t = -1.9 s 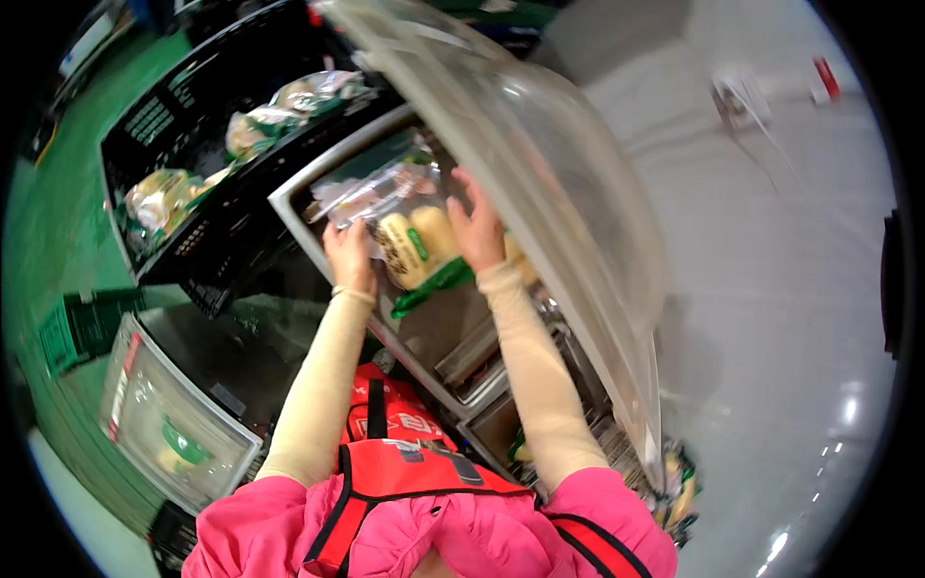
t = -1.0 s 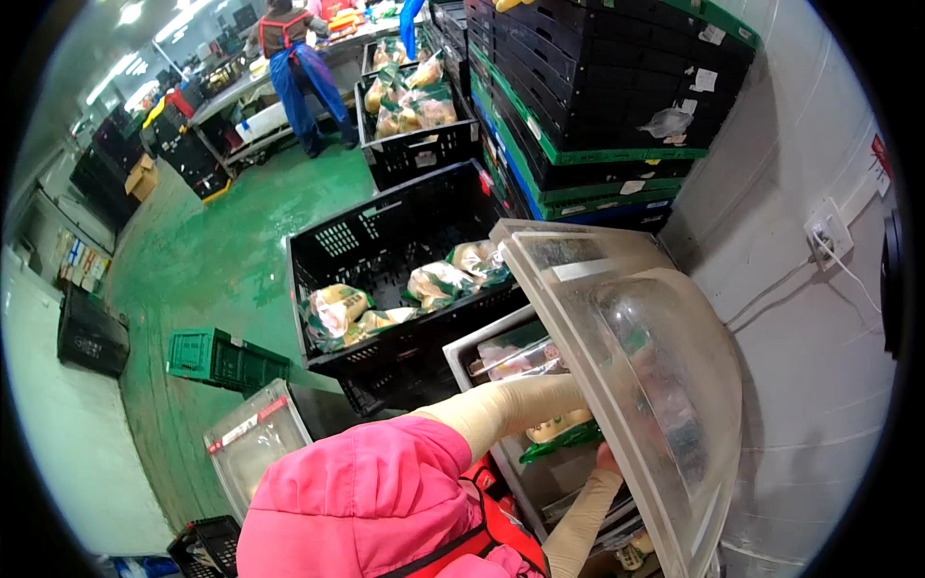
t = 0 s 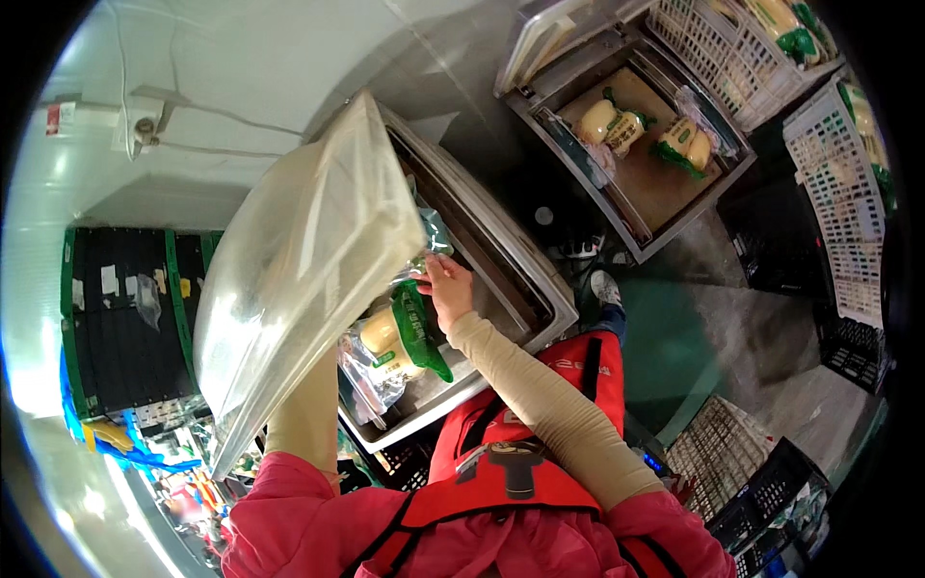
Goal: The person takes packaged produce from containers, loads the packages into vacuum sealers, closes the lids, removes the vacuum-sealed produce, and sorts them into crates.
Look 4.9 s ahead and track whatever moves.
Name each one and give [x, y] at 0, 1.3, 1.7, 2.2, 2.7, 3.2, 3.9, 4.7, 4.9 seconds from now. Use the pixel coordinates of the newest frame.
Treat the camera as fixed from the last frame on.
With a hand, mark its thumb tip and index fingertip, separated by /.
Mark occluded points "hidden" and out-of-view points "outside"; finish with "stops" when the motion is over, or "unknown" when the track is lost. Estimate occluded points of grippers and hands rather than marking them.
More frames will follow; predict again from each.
clear domed vacuum sealer lid: [296, 275] [296, 275] [296, 275] [296, 275] [296, 275] [368, 292] [379, 274] [377, 253] [379, 250]
green and clear lotus root package: [422, 246] [382, 251] [384, 247] [428, 238] [312, 281] [312, 281] hidden hidden hidden
left hand: [373, 187]/[376, 190] [366, 181]/[361, 185] [367, 180]/[361, 185] [395, 201]/[387, 182] [180, 434]/[166, 410] [353, 428]/[333, 410] [353, 408]/[337, 394] [366, 311]/[360, 299] [366, 316]/[358, 301]
right hand: [427, 258]/[423, 261] [458, 304]/[453, 270] [432, 279]/[432, 251] [439, 274]/[440, 257] [277, 162]/[267, 166] [511, 340]/[488, 328] [508, 345]/[498, 334] [626, 230]/[624, 202] [607, 237]/[606, 209]

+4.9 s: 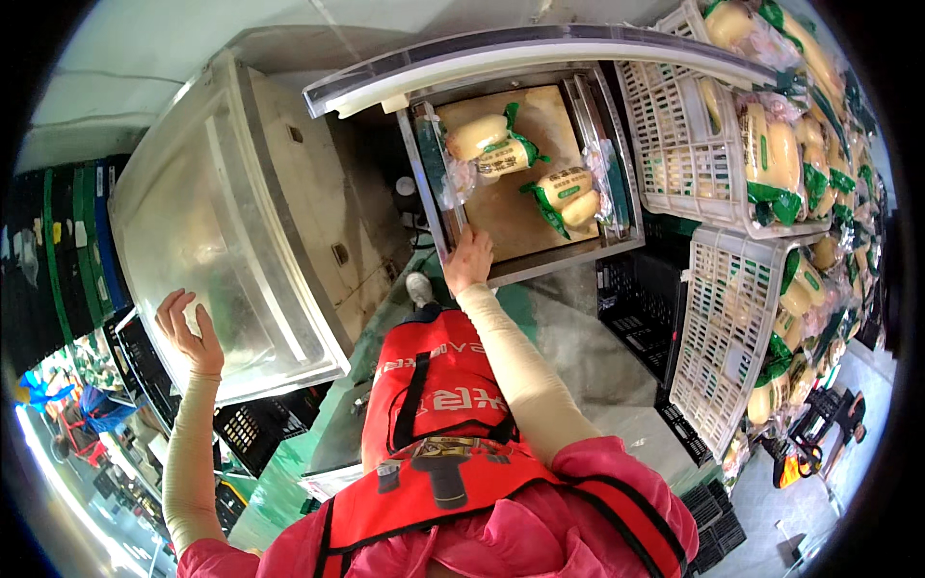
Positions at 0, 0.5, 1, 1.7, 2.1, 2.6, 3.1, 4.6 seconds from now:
clear domed vacuum sealer lid: [210, 246] [214, 237] [219, 247] [211, 243] [209, 246] [200, 277] [259, 501] hidden
green and clear lotus root package: [487, 147] [487, 147] [487, 147] [487, 147] [475, 145] [527, 196] [622, 409] [842, 325]
green and clear lotus root package: [571, 197] [571, 197] [567, 196] [522, 203] [534, 185] [546, 243] [637, 463] [810, 367]
left hand: [194, 308]/[188, 295] [186, 310]/[180, 298] [184, 315]/[178, 303] [196, 316]/[191, 307] [194, 314]/[190, 308] [188, 313]/[185, 308] [513, 393]/[544, 310] [827, 316]/[852, 316]
right hand: [452, 253]/[464, 226] [592, 197]/[609, 193] [607, 171]/[602, 155] [482, 179]/[472, 175] [477, 184]/[472, 170] [550, 195]/[549, 184] [669, 414]/[678, 399] [809, 366]/[811, 368]

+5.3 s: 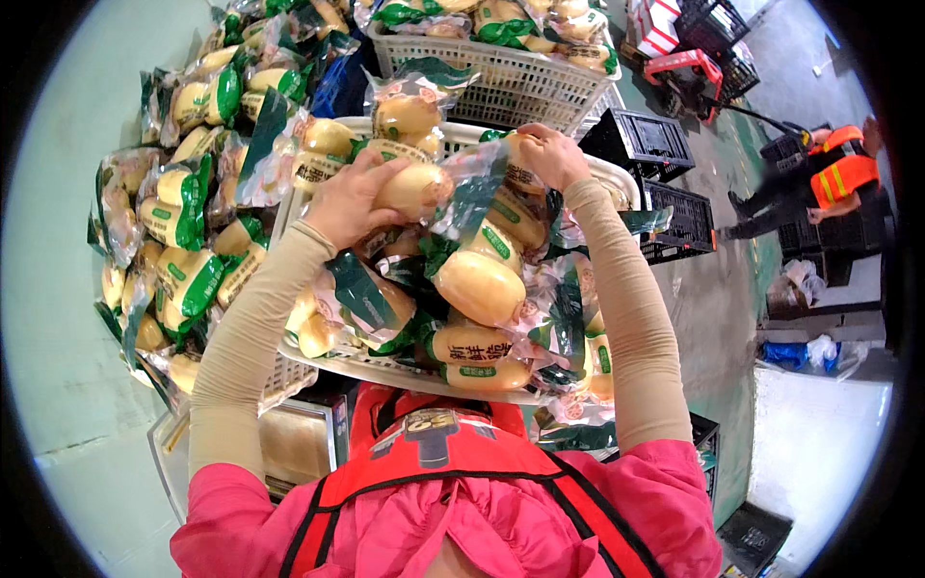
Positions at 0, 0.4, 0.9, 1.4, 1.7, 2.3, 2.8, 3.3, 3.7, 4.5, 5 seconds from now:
green and clear lotus root package: [415, 185] [405, 185] [405, 185] [405, 185] [405, 185] [405, 185] [405, 185] [401, 176] [421, 155] hidden hidden
green and clear lotus root package: [481, 279] [481, 279] [468, 282] [476, 273] [558, 293] [593, 315] [584, 307] hidden hidden hidden hidden
green and clear lotus root package: [480, 357] [480, 357] [480, 357] [480, 357] [480, 357] [475, 348] [444, 342] [457, 340] [458, 364] hidden hidden
left hand: [387, 215]/[401, 163] [433, 269]/[431, 244] [408, 339]/[419, 307] [405, 385]/[412, 340] [402, 389]/[398, 336] [474, 362]/[485, 305] [424, 345]/[432, 328] [446, 345]/[439, 316] [442, 369]/[428, 342] [418, 522]/[414, 524] [607, 536]/[612, 538]
right hand: [526, 140]/[522, 131] [533, 127]/[535, 105] [474, 308]/[470, 240] [477, 296]/[480, 233] [555, 315]/[579, 248] [574, 344]/[580, 314] [571, 313]/[565, 284] [421, 195]/[407, 150] [427, 159]/[412, 131] [296, 522]/[297, 529] [382, 545]/[392, 553]

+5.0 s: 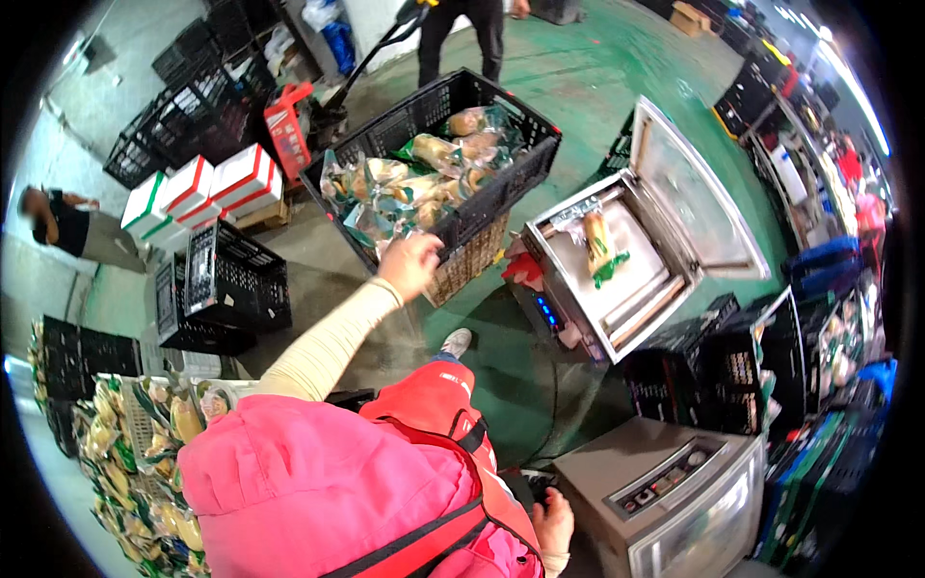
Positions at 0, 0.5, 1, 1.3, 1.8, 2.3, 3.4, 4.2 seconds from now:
green and clear lotus root package: [379, 173] [379, 173] [381, 169] [381, 177] [391, 145] [534, 209] [585, 556] outside
green and clear lotus root package: [437, 152] [437, 152] [432, 145] [434, 156] [471, 113] [633, 277] outside outside
left hand: [434, 256]/[438, 245] [379, 184]/[362, 162] [362, 186]/[346, 175] [367, 183]/[349, 188] [387, 124]/[377, 132] [505, 165]/[491, 160] [592, 545]/[593, 542] outside
right hand: [536, 507]/[549, 491] [539, 355]/[539, 335] [462, 166]/[480, 164] [459, 181]/[474, 179] [509, 114]/[503, 118] [637, 296]/[623, 299] outside outside

